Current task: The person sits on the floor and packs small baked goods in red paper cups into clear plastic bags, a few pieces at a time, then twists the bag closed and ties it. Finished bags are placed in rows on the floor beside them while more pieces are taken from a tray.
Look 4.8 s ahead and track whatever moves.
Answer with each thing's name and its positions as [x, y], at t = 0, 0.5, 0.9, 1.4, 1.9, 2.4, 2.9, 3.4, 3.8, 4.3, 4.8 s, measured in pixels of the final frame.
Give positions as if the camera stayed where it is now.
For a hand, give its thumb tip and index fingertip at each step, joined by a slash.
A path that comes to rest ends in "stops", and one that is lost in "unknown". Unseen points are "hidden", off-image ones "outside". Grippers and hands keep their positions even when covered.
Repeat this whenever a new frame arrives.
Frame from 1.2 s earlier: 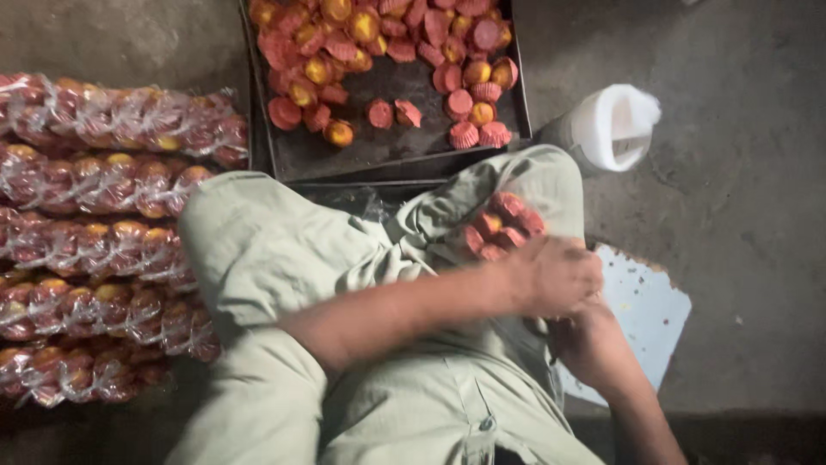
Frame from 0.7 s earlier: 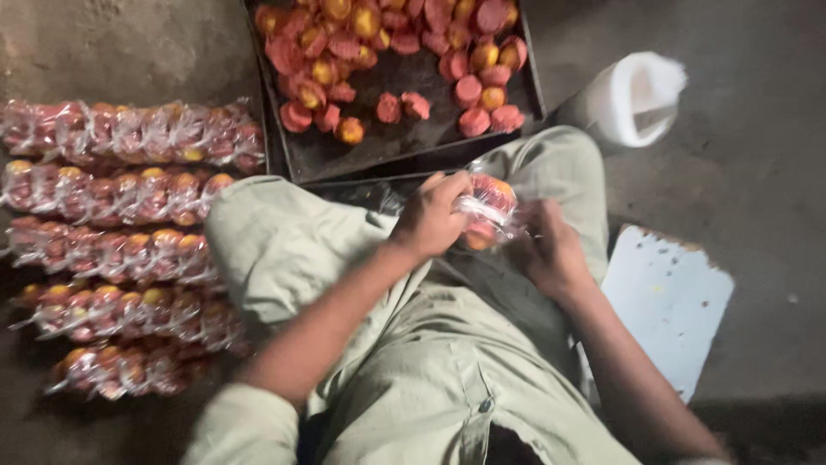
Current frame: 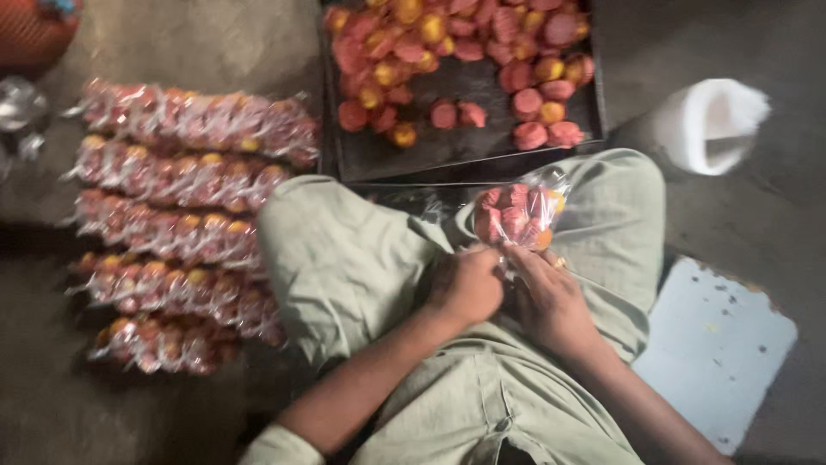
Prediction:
clear bag filled with cupcakes: [516, 216] [588, 241] [577, 236] [492, 269] [205, 364] [198, 350] stops
clear plastic bag: hidden hidden hidden hidden hidden hidden [496, 198] [519, 201] [507, 153] [484, 204] [501, 199]
left hand: [506, 265]/[510, 264] [593, 284]/[619, 235] [577, 286]/[615, 249] [487, 284]/[487, 284] [147, 377]/[167, 376] [176, 307]/[159, 309] [472, 200]/[475, 190] [492, 221]/[495, 211] [441, 167]/[450, 176] [476, 197]/[463, 197] [479, 223]/[490, 196]
right hand: [523, 280]/[511, 247] [627, 255]/[633, 257] [592, 261]/[587, 248] [532, 255]/[536, 223] [480, 238]/[474, 219] [476, 211]/[470, 199] [531, 153]/[525, 165] [568, 134]/[570, 149] [594, 133]/[595, 135] [470, 235]/[469, 221] [524, 202]/[524, 178]

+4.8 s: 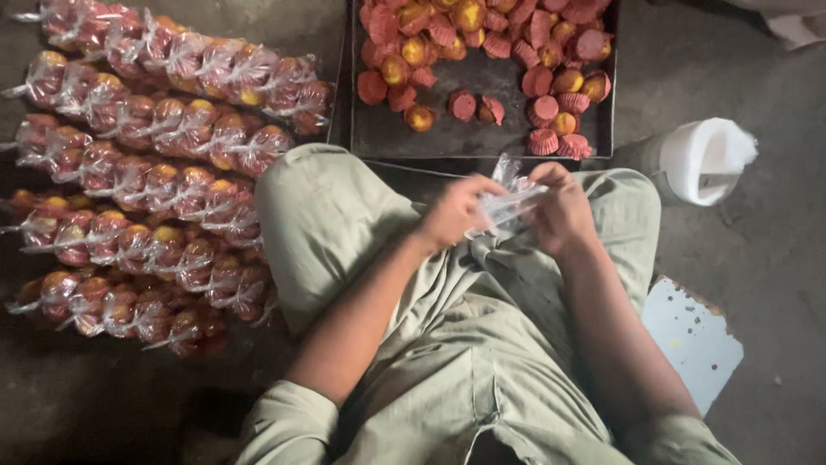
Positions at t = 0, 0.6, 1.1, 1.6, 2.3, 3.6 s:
clear plastic bag: [508, 198] [415, 50] [469, 75] [478, 76] [455, 167] [438, 86]
handful of cupcakes in red paper cups: [471, 106] [471, 106] [482, 117] [493, 128] [560, 175] [440, 98]
left hand: [484, 218]/[500, 193] [403, 61]/[385, 13] [438, 123]/[433, 85] [469, 138]/[478, 123] [427, 165]/[433, 162] [418, 95]/[441, 68]
right hand: [529, 204]/[533, 181] [483, 153]/[483, 132] [456, 124]/[462, 97] [503, 135]/[518, 106] [528, 194]/[582, 147] [571, 140]/[601, 112]

